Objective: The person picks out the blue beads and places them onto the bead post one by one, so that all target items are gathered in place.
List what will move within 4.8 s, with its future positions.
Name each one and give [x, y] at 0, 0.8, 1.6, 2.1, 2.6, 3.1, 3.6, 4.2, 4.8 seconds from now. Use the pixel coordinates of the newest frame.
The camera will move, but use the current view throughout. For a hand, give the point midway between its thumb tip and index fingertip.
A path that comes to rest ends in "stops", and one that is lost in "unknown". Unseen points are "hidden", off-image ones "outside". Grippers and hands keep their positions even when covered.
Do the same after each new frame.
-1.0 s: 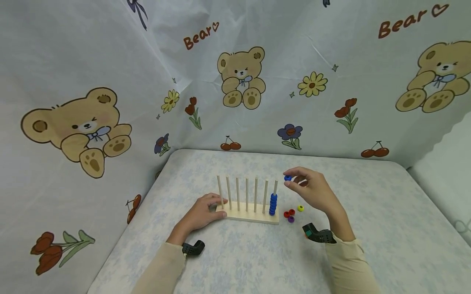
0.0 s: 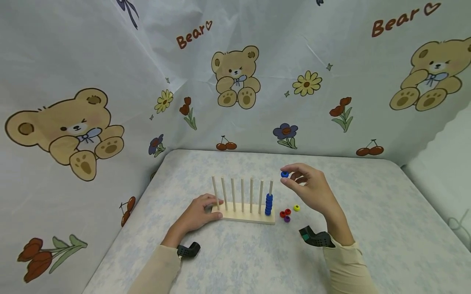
blue bead: [285, 174] [281, 175] [277, 175] [275, 176] [275, 176] [273, 179] [272, 180] stops
right hand: [286, 177] [281, 176] [278, 177] [277, 178] [276, 178] [274, 180] [273, 182] stops

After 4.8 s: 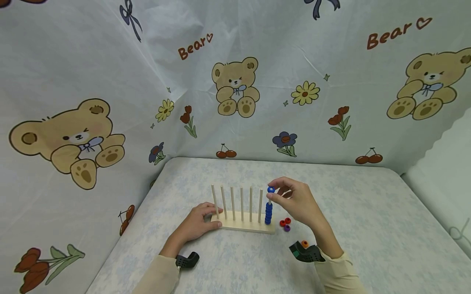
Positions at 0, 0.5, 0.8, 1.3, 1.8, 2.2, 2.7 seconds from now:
blue bead: [271, 190] [271, 191] [271, 191] [270, 193] [270, 199] [270, 197] [270, 201]

